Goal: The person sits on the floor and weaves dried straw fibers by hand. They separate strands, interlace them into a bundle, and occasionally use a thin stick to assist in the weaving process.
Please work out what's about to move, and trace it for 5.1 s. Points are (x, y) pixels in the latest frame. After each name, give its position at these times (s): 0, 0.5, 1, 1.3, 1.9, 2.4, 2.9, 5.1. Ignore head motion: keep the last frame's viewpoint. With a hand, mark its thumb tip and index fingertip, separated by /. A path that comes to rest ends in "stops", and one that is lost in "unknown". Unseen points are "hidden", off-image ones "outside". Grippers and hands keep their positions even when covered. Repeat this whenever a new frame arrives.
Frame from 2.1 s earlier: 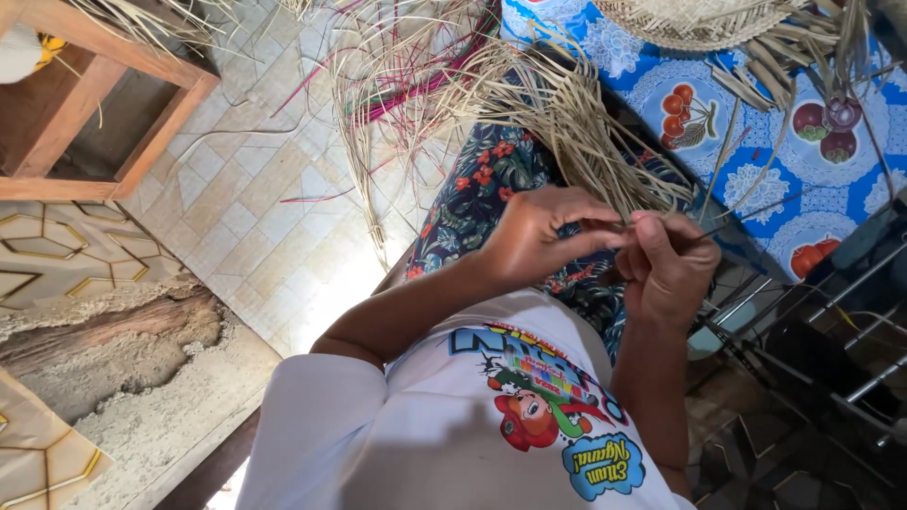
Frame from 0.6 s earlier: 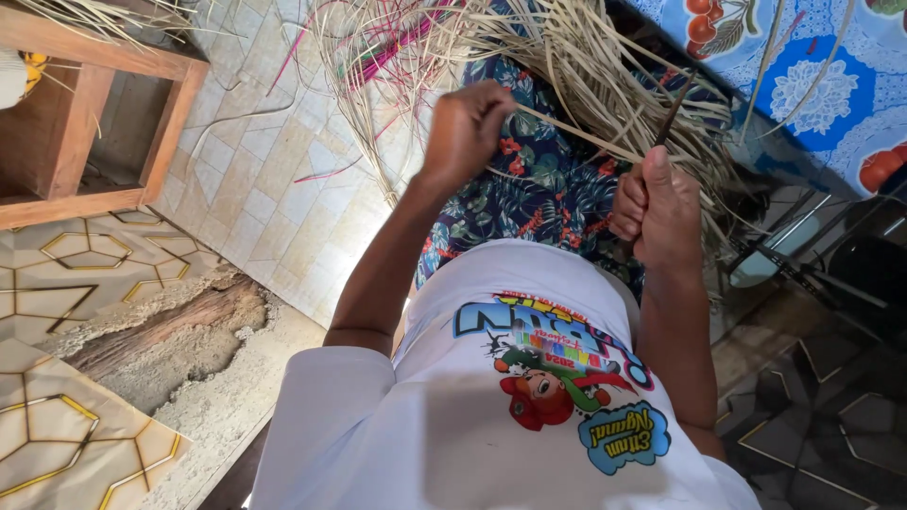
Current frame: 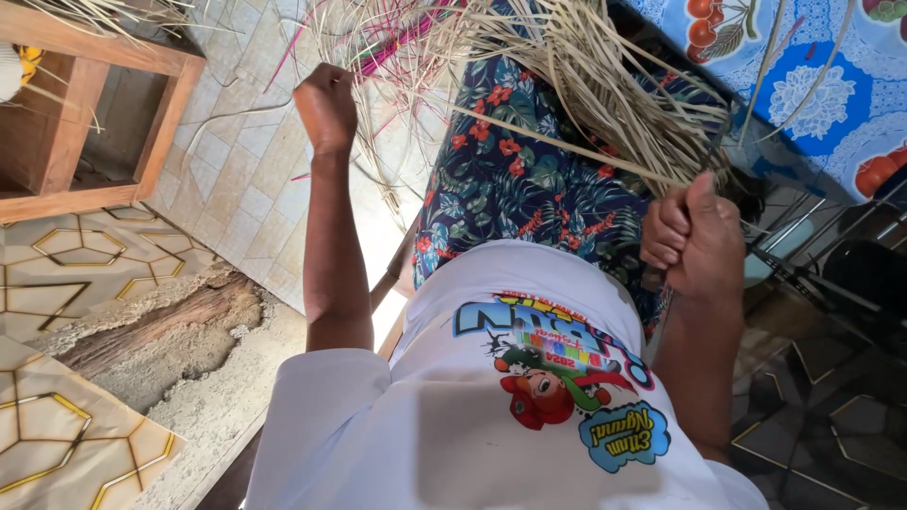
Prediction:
small dark knife: (709, 160) (776, 190) (647, 130) (662, 140) (696, 161) (712, 144) (727, 164) hidden
dried straw strip: (546, 139) (584, 111) (650, 173) (612, 166) (576, 146) (603, 149) hidden hidden
left hand: (349, 77)/(353, 83) (315, 73)/(321, 74) (623, 178)/(622, 156) (582, 151)/(584, 146) (431, 69)/(420, 48) (531, 107)/(537, 125) (425, 57)/(425, 55) (376, 167)/(367, 184)
right hand: (707, 177)/(684, 236) (796, 177)/(740, 225) (637, 156)/(623, 209) (658, 165)/(638, 225) (672, 177)/(653, 227) (684, 177)/(665, 231) (702, 184)/(694, 193) unknown

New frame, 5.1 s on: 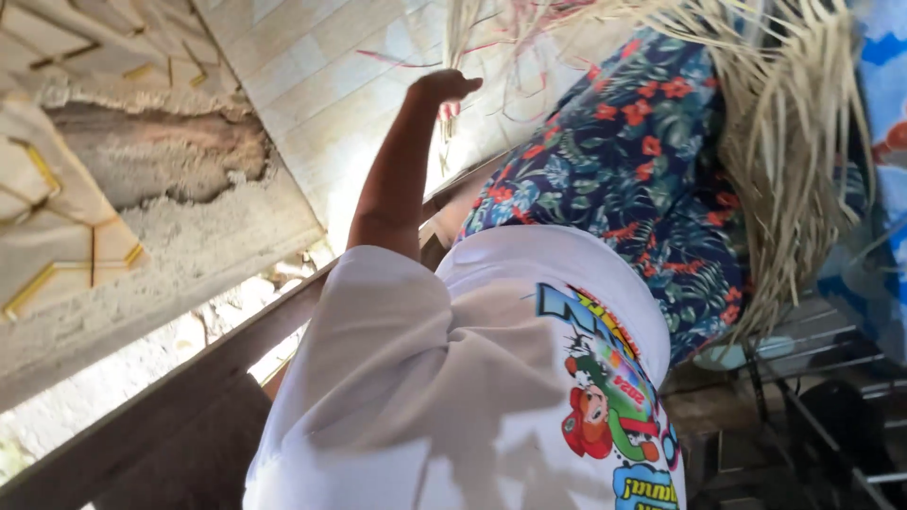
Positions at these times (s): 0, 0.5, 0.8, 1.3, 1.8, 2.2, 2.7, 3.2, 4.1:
small dark knife: hidden hidden (789, 291) (892, 259) outside (850, 196) (770, 224) (713, 208) (703, 299)
dried straw strip: hidden hidden hidden (868, 286) (889, 197) outside (863, 132) hidden hidden
left hand: (481, 83)/(458, 95) (519, 82)/(526, 101) outside (790, 248)/(801, 245) (777, 200)/(783, 203) (799, 221)/(804, 217) (798, 174)/(804, 175) outside (849, 148)/(857, 156)

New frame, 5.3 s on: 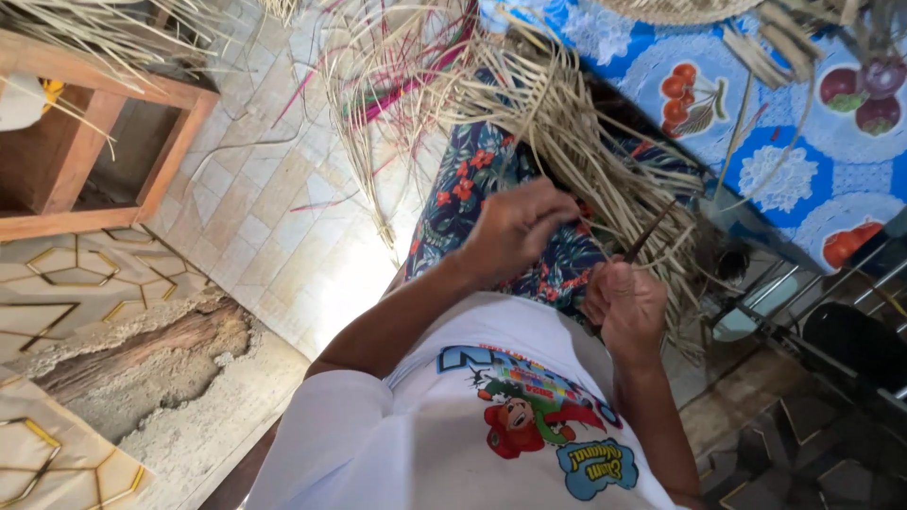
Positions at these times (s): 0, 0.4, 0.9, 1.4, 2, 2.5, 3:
small dark knife: (639, 242) (654, 267) (646, 245) (638, 223) (667, 247) (697, 301) (692, 277)
dried straw strip: (602, 241) (586, 234) (495, 135) (540, 199) (602, 227) (550, 199) (602, 231)
left hand: (572, 213)/(579, 216) (509, 153)/(515, 157) (388, 106)/(393, 112) (600, 258)/(617, 245) (565, 189)/(571, 191) (442, 107)/(449, 113) (558, 194)/(566, 194)
right hand: (624, 259)/(599, 300) (649, 278)/(621, 323) (747, 437)/(735, 415) (638, 244)/(610, 287) (656, 264)/(622, 309) (685, 311)/(657, 354) (631, 269)/(635, 272)

